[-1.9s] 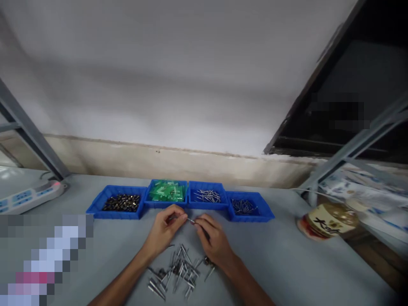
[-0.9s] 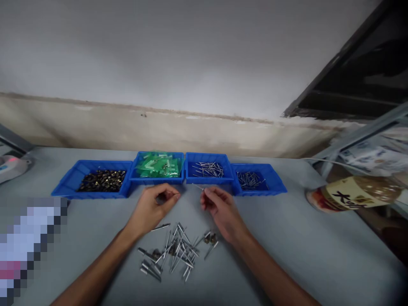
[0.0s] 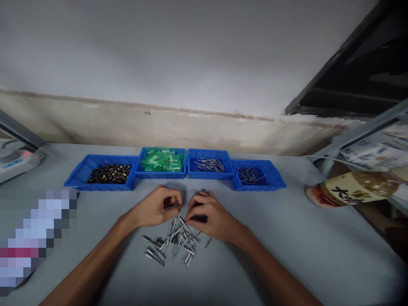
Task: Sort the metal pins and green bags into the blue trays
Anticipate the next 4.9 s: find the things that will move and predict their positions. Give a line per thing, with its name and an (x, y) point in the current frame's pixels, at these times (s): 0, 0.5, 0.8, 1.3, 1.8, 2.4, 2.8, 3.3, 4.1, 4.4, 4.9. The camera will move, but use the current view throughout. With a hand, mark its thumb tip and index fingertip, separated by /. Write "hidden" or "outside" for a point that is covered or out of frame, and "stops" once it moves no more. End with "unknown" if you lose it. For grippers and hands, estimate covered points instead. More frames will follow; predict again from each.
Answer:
thin silver metal pin: (180, 213) (188, 198) (186, 194) (200, 181) hidden hidden hidden hidden hidden hidden hidden
thin silver metal pin: (166, 217) (166, 217) (166, 217) (166, 217) (166, 217) (166, 217) (166, 217) (166, 217) (166, 216) (166, 215) (179, 205)
left hand: (175, 209)/(177, 211) (183, 198)/(181, 206) (186, 196)/(183, 198) (187, 203)/(182, 205) (172, 218)/(184, 213) (183, 195)/(183, 197) (181, 191)/(181, 191) (182, 193)/(183, 192) (178, 204)/(178, 207) (167, 222)/(168, 216) (169, 211)/(170, 213)
right hand: (187, 222)/(186, 223) (196, 198)/(194, 200) (198, 195)/(196, 196) (206, 186)/(207, 183) (196, 204)/(189, 205) (194, 200)/(188, 199) (197, 194)/(195, 198) (197, 196)/(196, 198) (204, 186)/(202, 188) (198, 197)/(196, 198) (198, 199)/(194, 201)

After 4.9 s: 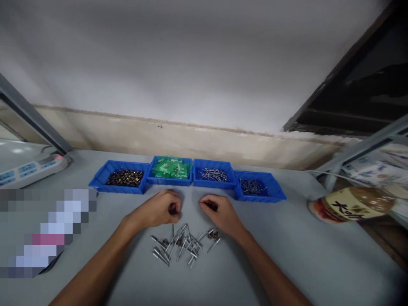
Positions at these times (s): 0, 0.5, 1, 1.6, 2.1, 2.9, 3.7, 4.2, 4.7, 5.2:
thin silver metal pin: (184, 209) (195, 201) (195, 203) (196, 210) (195, 205) (208, 193) hidden hidden hidden hidden
small brass fitting: (210, 235) (210, 235) (210, 235) (210, 235) (210, 235) (210, 235) (208, 237) (201, 228) stops
left hand: (175, 215)/(176, 216) (195, 203)/(194, 204) (196, 199)/(200, 194) (198, 206)/(201, 202) (192, 200)/(191, 199) (192, 205)/(193, 200) (190, 232)/(195, 227) (194, 228)/(196, 226) (192, 213)/(193, 218) (195, 206)/(194, 206)
right hand: (202, 205)/(198, 207) (192, 213)/(192, 216) (190, 212)/(187, 217) (193, 210)/(195, 219) (198, 206)/(196, 211) (212, 194)/(209, 193) (211, 240)/(208, 236) (203, 227)/(203, 227) (200, 220)/(199, 220) (204, 209)/(205, 207)

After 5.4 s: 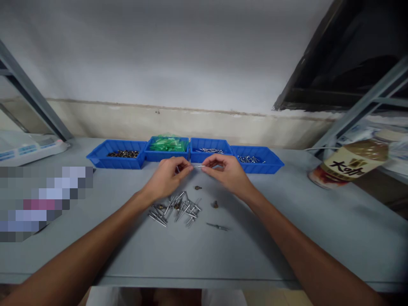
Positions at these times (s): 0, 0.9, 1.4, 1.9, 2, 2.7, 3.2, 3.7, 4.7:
thin silver metal pin: (198, 165) (218, 171) (220, 154) (223, 137) (224, 133) hidden hidden hidden hidden
small brass fitting: (198, 188) (198, 188) (198, 188) (198, 188) (195, 186) (195, 170) (182, 153) hidden hidden
left hand: (193, 167)/(192, 171) (194, 182)/(195, 184) (195, 187)/(198, 187) (194, 187)/(195, 187) (193, 186)/(194, 187) (193, 172)/(196, 171) (180, 154)/(182, 152) (112, 124)/(112, 124) (181, 170)/(179, 174)
right hand: (202, 168)/(203, 166) (217, 155)/(214, 152) (224, 197)/(223, 192) (217, 159)/(216, 159) (222, 141)/(221, 140) (204, 172)/(201, 174) (203, 179)/(196, 177) (202, 180)/(197, 177) (192, 180)/(189, 182)

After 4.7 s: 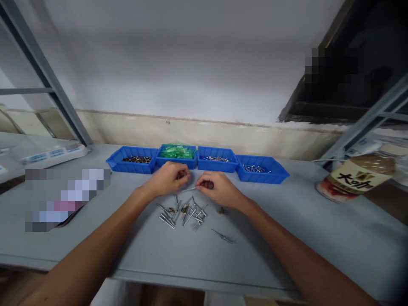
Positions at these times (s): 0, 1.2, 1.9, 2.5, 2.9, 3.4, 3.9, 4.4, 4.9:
thin silver metal pin: (193, 189) (203, 168) (200, 163) (214, 151) hidden hidden hidden hidden hidden
thin silver metal pin: hidden hidden hidden hidden hidden hidden (204, 207) (205, 191) (204, 180)
left hand: (189, 176)/(187, 180) (198, 179)/(193, 187) (201, 175)/(191, 178) (197, 177)/(191, 178) (191, 187)/(194, 187) (188, 200)/(199, 198) (190, 199)/(194, 199) (191, 197)/(192, 197) (198, 189)/(195, 187)
right hand: (199, 187)/(196, 188) (205, 168)/(203, 161) (203, 178)/(198, 156) (223, 152)/(225, 151) (240, 152)/(236, 149) (211, 190)/(205, 189) (207, 209)/(205, 207) (207, 187)/(207, 187) (208, 176)/(209, 176)

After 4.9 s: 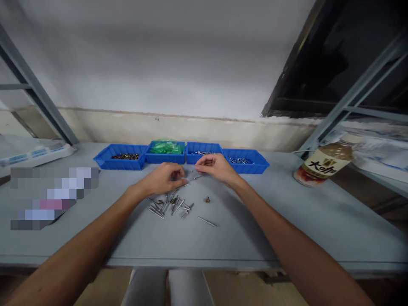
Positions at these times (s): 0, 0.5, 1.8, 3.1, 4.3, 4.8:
thin silver metal pin: hidden (183, 186) (183, 186) hidden (188, 162) (198, 152)
left hand: (186, 181)/(184, 179) (185, 171)/(184, 173) (182, 173)/(183, 175) (188, 184)/(187, 181) (186, 163)/(185, 160) (186, 176)/(190, 176)
right hand: (195, 168)/(196, 168) (191, 167)/(193, 167) (194, 170)/(192, 171) (224, 146)/(223, 144) (192, 159)/(194, 172) (202, 154)/(201, 158)

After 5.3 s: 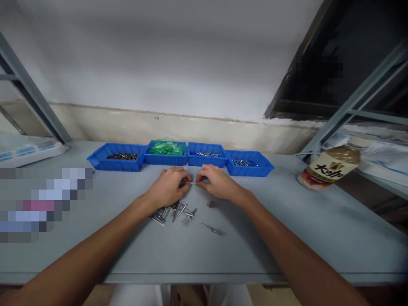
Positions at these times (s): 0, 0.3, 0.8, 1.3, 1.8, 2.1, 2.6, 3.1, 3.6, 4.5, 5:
thin silver metal pin: (194, 183) (191, 175) (188, 170) (198, 155) hidden hidden hidden hidden hidden hidden hidden
thin silver metal pin: hidden hidden hidden hidden (168, 195) (174, 187) (187, 172) (189, 171) (213, 147) hidden hidden
thin silver metal pin: hidden hidden hidden hidden hidden hidden hidden hidden hidden (210, 173) (195, 166)
left hand: (189, 184)/(191, 185) (188, 173)/(186, 180) (186, 172)/(187, 174) (176, 177)/(180, 177) (161, 194)/(171, 194) (168, 186)/(169, 188) (184, 172)/(182, 174) (186, 173)/(183, 178) (188, 178)/(187, 178) (185, 185)/(185, 189) (188, 191)/(187, 190)
right hand: (199, 182)/(197, 185) (194, 177)/(193, 179) (195, 176)/(192, 178) (200, 163)/(201, 156) (188, 178)/(186, 177) (188, 181)/(185, 180) (192, 173)/(190, 171) (192, 170)/(192, 167) (216, 149)/(211, 145) (213, 174)/(205, 174) (198, 164)/(196, 163)

